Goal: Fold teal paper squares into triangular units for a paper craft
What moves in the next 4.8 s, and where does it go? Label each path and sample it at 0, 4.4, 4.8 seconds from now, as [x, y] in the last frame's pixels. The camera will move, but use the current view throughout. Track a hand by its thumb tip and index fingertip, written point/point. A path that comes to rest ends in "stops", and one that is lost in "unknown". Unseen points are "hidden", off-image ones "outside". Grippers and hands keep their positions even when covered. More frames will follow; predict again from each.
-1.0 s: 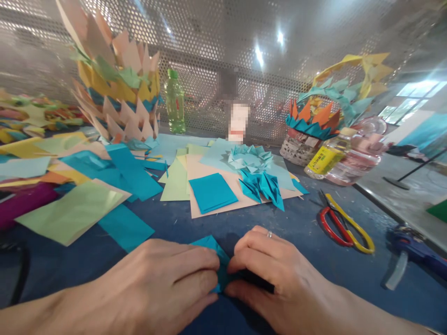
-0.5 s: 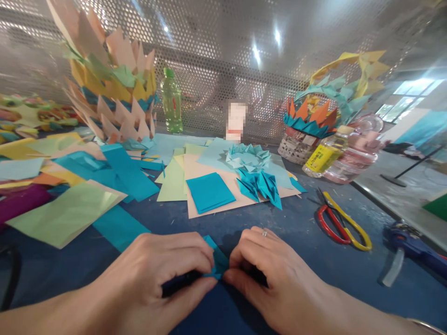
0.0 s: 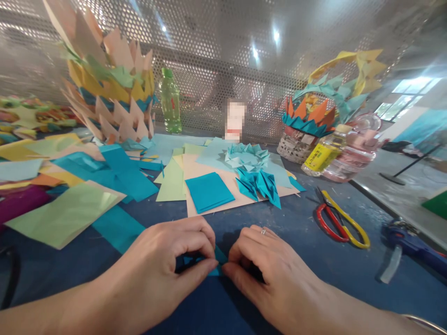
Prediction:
folded teal paper piece: [218, 261] [207, 260] [207, 270]
left hand: [209, 251]/[211, 270] [171, 262]/[200, 242] [202, 246]/[217, 232]
right hand: [228, 265]/[235, 274] [247, 268]/[253, 291] [248, 265]/[246, 292]

